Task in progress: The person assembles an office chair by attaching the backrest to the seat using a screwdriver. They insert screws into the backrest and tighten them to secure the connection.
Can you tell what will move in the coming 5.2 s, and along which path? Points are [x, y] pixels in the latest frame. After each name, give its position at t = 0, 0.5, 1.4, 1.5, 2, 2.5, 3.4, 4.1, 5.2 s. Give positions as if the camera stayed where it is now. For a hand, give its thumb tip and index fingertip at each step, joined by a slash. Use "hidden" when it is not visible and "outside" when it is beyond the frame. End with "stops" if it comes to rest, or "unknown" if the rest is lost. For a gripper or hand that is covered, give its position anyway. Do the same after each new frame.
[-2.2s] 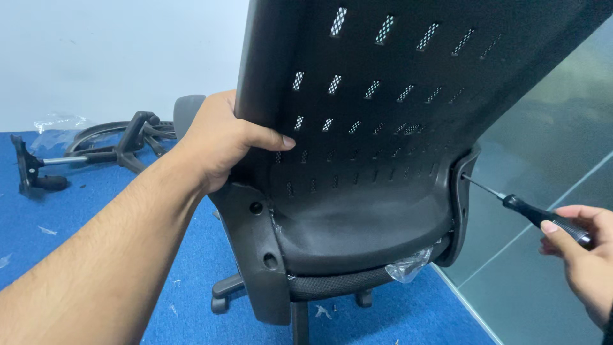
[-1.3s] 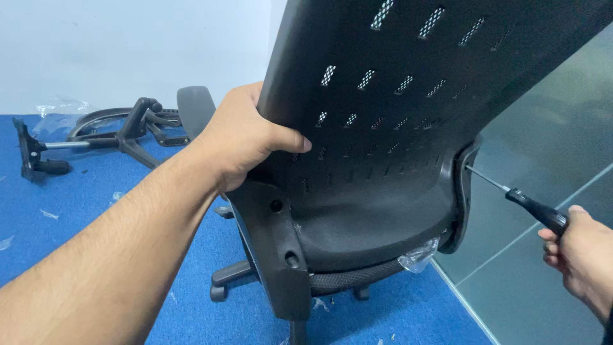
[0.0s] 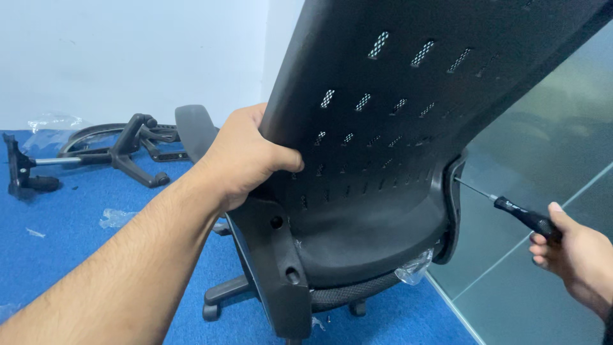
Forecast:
black-handled screwdriver: [513, 210] [510, 212] [509, 212] [511, 210] [518, 221] [518, 225] [519, 229] [506, 221] [503, 246]
left hand: [299, 167]/[302, 137] [299, 166]/[305, 134] [307, 167]/[308, 132] [305, 165]/[307, 132] [297, 161]/[304, 125] [301, 165]/[308, 131] [303, 162]/[311, 130] [292, 155]/[304, 123] [283, 158]/[260, 142]
right hand: [554, 208]/[537, 230] [552, 218]/[532, 236] [539, 215]/[523, 228] [524, 213]/[528, 229] [542, 219]/[515, 231] [530, 222]/[519, 218] [519, 234]/[508, 246] [516, 233]/[526, 223] [511, 262]/[505, 254]

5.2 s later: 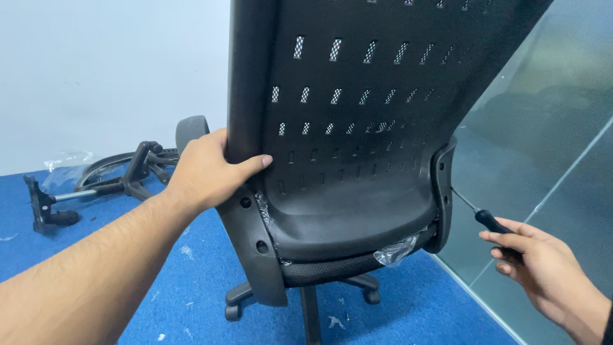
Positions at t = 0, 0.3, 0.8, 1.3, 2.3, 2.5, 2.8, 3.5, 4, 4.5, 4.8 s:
black-handled screwdriver: [490, 222] [483, 206] [494, 199] [495, 203] [492, 207] [496, 212] [494, 208] [504, 209] [497, 206] [493, 212] [492, 199]
left hand: [266, 163]/[246, 151] [272, 166]/[252, 153] [274, 168]/[248, 155] [270, 165]/[245, 155] [261, 157]/[241, 150] [258, 157]/[240, 150] [258, 162]/[238, 154] [257, 164]/[264, 143] stops
right hand: [499, 236]/[495, 230] [498, 219]/[494, 212] [496, 216]/[501, 198] [497, 221]/[504, 204] [501, 217]/[498, 201] [517, 207]/[495, 207] [500, 225]/[505, 211] [506, 209]/[496, 206] [506, 214]/[505, 203] [498, 206]/[495, 217] [503, 212]/[499, 197]

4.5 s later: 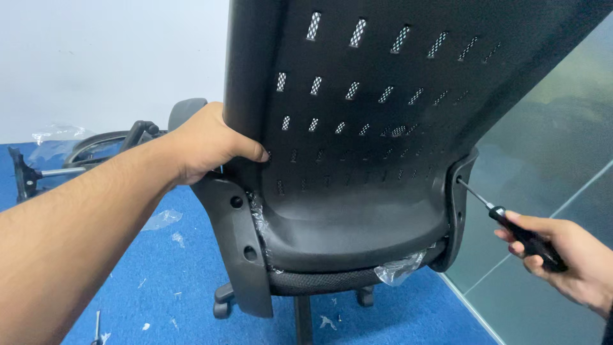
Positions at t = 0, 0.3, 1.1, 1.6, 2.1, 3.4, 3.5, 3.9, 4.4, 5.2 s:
black-handled screwdriver: [510, 223] [513, 210] [520, 214] [501, 241] [466, 260] [449, 283] [447, 282] [463, 289] outside outside
black office chair: [340, 192] [341, 192] [345, 197] [342, 196] [343, 205] [337, 207] [335, 205] [330, 196] [340, 268] [340, 268]
left hand: [262, 157]/[269, 138] [263, 157]/[270, 136] [267, 164]/[274, 145] [269, 161]/[273, 145] [288, 162]/[300, 131] [214, 189]/[255, 189] [224, 194]/[266, 192] [277, 200]/[319, 202] [314, 270]/[329, 291] outside
right hand: [517, 217]/[512, 228] [524, 225]/[521, 208] [522, 208]/[515, 202] [506, 243]/[499, 261] [471, 262]/[462, 270] [455, 287]/[446, 298] [452, 283]/[441, 294] [469, 293]/[456, 301] outside outside

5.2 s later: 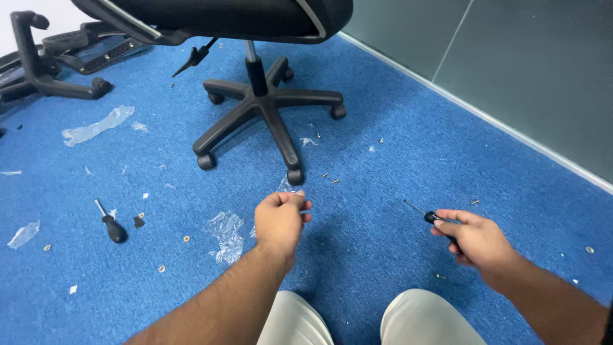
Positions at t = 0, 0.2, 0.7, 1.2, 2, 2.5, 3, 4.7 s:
black-handled screwdriver: [433, 218] [415, 229] [420, 249] [404, 244] [410, 239] [420, 239] [422, 161] outside
small brass screw: [336, 181] [336, 181] [336, 181] [377, 170] hidden hidden [433, 169] [480, 12]
left hand: [303, 191]/[303, 200] [336, 206]/[328, 213] [361, 223]/[353, 216] [350, 222]/[346, 209] [344, 236]/[342, 215] [355, 230]/[350, 221] [401, 171]/[401, 168] unknown
right hand: [440, 225]/[435, 215] [420, 237]/[416, 231] [420, 254]/[419, 252] [405, 251]/[408, 252] [409, 241]/[409, 241] [419, 249]/[422, 253] [410, 167]/[413, 178] [487, 13]/[472, 16]

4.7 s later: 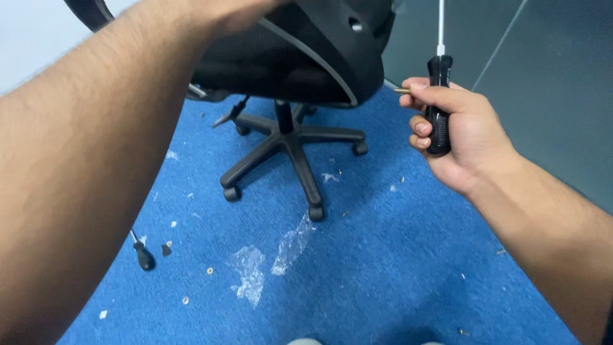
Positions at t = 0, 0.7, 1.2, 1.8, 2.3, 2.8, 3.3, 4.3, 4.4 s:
black-handled screwdriver: [440, 77] [361, 25] [358, 31] [358, 34] [385, 22] [400, 20] stops
black office chair: hidden [296, 100] [302, 95] [297, 80] [294, 70] [304, 87] stops
small brass screw: [402, 91] [329, 52] hidden hidden hidden [371, 37] [373, 42] stops
right hand: [420, 86]/[413, 87] [336, 47]/[336, 51] [333, 50]/[332, 60] [334, 50]/[336, 67] [365, 38]/[366, 47] [380, 35]/[377, 40] [380, 39]/[379, 46] [379, 35]/[373, 47] [380, 36]/[372, 45]

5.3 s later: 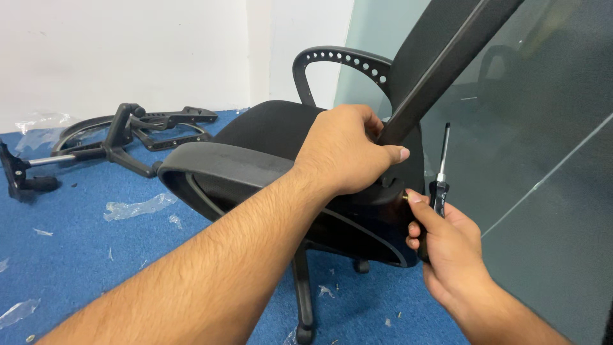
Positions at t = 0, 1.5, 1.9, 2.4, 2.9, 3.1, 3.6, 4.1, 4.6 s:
black-handled screwdriver: [439, 192] [435, 189] [434, 186] [429, 186] [420, 186] stops
left hand: [403, 154]/[376, 134] [405, 158]/[376, 140] [406, 159]/[377, 143] [403, 159]/[375, 143] [396, 158]/[376, 143] [396, 160]/[375, 146] [389, 166]/[366, 148] [387, 164]/[363, 148] [389, 159]/[363, 148]

